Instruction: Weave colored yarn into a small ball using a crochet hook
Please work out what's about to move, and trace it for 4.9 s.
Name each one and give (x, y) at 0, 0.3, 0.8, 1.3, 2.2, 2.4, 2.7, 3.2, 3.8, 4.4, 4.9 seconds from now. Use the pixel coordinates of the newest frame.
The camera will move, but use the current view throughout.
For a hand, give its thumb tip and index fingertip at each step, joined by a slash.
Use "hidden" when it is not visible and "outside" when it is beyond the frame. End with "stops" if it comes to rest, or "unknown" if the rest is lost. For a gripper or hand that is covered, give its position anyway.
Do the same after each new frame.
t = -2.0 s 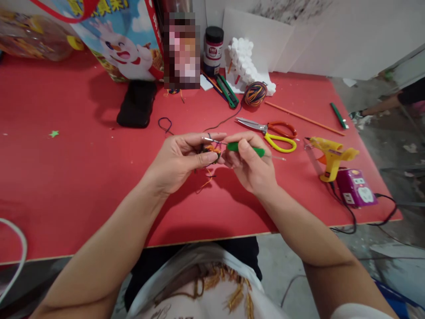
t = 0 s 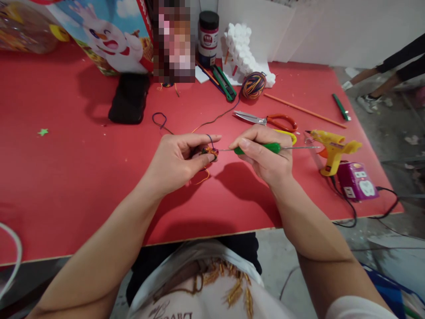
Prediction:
green-handled crochet hook: (258, 148) (251, 158) (225, 169) (219, 175) (253, 152) (255, 145) (241, 140) (238, 139) stops
small multicolored crochet piece: (209, 154) (207, 152) (203, 143) (201, 143) (205, 148) (209, 152) (213, 146) (211, 147) (208, 147) stops
left hand: (221, 158)/(221, 138) (220, 155)/(221, 136) (213, 147)/(213, 129) (212, 143)/(216, 126) (215, 148)/(218, 136) (218, 154)/(221, 138) (222, 146)/(218, 134) (216, 141)/(216, 140) (216, 144)/(211, 126) (218, 151)/(216, 130) (214, 148)/(216, 126)
right hand: (239, 139)/(232, 147) (231, 149)/(223, 158) (214, 160)/(203, 154) (210, 158)/(205, 153) (231, 142)/(226, 149) (239, 136)/(235, 146) (242, 121)/(234, 134) (236, 126)/(230, 135) (233, 129)/(225, 136) (233, 131)/(227, 142) (231, 130)/(226, 139)

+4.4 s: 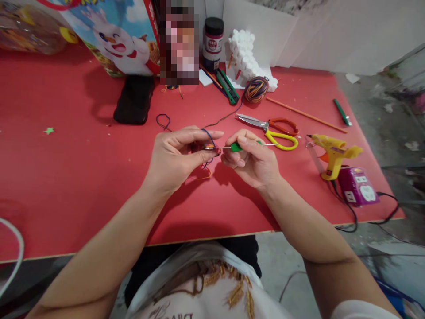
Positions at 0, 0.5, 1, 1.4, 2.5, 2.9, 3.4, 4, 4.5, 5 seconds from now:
small multicolored crochet piece: (212, 150) (210, 149) (212, 152) (216, 150) (217, 152) (220, 141) (217, 145) (218, 153) (212, 147) (214, 147)
left hand: (221, 153)/(221, 133) (218, 150)/(221, 129) (218, 150)/(219, 129) (219, 150)/(216, 121) (224, 150)/(217, 119) (218, 150)/(217, 120) (218, 142)/(219, 127) (221, 148)/(216, 121) (221, 147)/(216, 119) (221, 147)/(213, 118)
right hand: (237, 133)/(230, 144) (235, 133)/(229, 142) (235, 133)/(228, 142) (243, 130)/(234, 141) (242, 133)/(231, 143) (241, 124)/(234, 132) (238, 128)/(230, 135) (238, 135)/(228, 145) (237, 132)/(227, 139) (238, 129)/(226, 132)

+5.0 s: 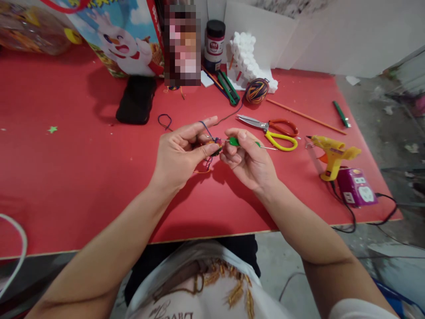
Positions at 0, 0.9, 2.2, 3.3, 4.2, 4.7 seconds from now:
green-handled crochet hook: (242, 143) (244, 144) (246, 152) (245, 150) (245, 151) (245, 158)
left hand: (222, 147)/(214, 119) (216, 139)/(216, 115) (226, 142)/(219, 113) (221, 143)/(214, 115) (224, 142)/(216, 120) (227, 146)/(218, 117)
right hand: (238, 129)/(227, 132) (239, 132)/(228, 137) (234, 141)/(227, 139) (247, 136)/(228, 139) (240, 144)/(229, 131) (229, 150)/(218, 140)

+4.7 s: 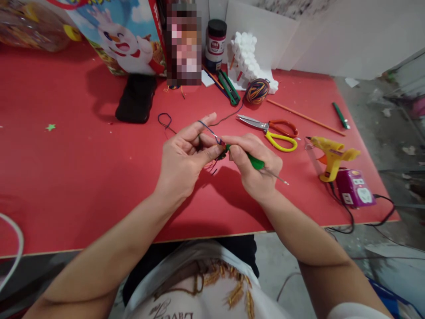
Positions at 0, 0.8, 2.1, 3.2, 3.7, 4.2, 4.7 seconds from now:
green-handled crochet hook: (246, 158) (248, 158) (272, 154) (244, 143) (247, 145) (245, 143) (245, 151)
small multicolored crochet piece: (221, 151) (216, 151) (212, 159) (221, 147) (218, 145) (213, 144) (211, 145)
left hand: (228, 146)/(219, 117) (226, 147)/(217, 114) (224, 162)/(228, 122) (229, 148)/(220, 116) (232, 153)/(224, 117) (229, 151)/(220, 119) (223, 147)/(214, 111)
right hand: (230, 150)/(219, 140) (237, 153)/(227, 139) (257, 147)/(244, 149) (246, 129)/(232, 132) (243, 133)/(230, 132) (240, 134)/(229, 133) (230, 153)/(224, 146)

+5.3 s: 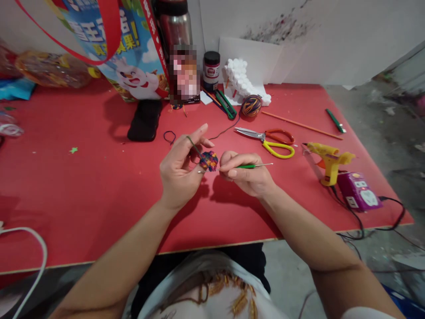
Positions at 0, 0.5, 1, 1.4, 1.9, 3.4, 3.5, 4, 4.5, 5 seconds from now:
green-handled crochet hook: (242, 167) (244, 157) (242, 159) (240, 164) (241, 165) (258, 164) (257, 165) (256, 166) (255, 161) (257, 164)
small multicolored crochet piece: (209, 160) (211, 154) (213, 158) (217, 160) (218, 159) (218, 181) stops
left hand: (219, 160)/(207, 126) (222, 161)/(219, 136) (225, 161)/(218, 136) (226, 159)/(214, 132) (226, 161)/(216, 135) (222, 182)/(226, 151) stops
right hand: (228, 175)/(223, 167) (233, 158)/(228, 153) (234, 152)/(225, 147) (226, 158)/(220, 150) (229, 160)/(220, 148) (236, 171)/(234, 174) (236, 173)/(234, 176) (233, 174)/(232, 176) (239, 162)/(233, 164) (241, 169)/(236, 171)

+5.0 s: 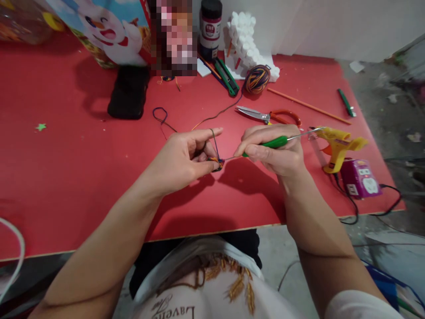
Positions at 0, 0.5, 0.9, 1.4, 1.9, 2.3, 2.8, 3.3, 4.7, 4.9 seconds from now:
green-handled crochet hook: (267, 146) (260, 153) (246, 179) (252, 148) (247, 156) (253, 158) (256, 142) (253, 154) (244, 144) (243, 148)
small multicolored crochet piece: (216, 164) (212, 156) (209, 146) (211, 144) (211, 141) (220, 144) (217, 144) (217, 142) (217, 141) (215, 139)
left hand: (224, 167)/(224, 130) (224, 158)/(217, 126) (218, 145)/(209, 119) (222, 145)/(211, 114) (216, 138)/(202, 104) (227, 140)/(211, 107) (223, 138)/(210, 103) (226, 139)/(208, 98) (220, 135)/(199, 101) (219, 133)/(179, 84)
right hand: (246, 152)/(239, 155) (234, 152)/(230, 160) (221, 163)/(213, 154) (233, 141)/(222, 141) (229, 147)/(217, 138) (233, 147)/(221, 135) (243, 138)/(231, 128) (238, 146)/(223, 138) (235, 139)/(224, 127) (231, 144)/(223, 128)

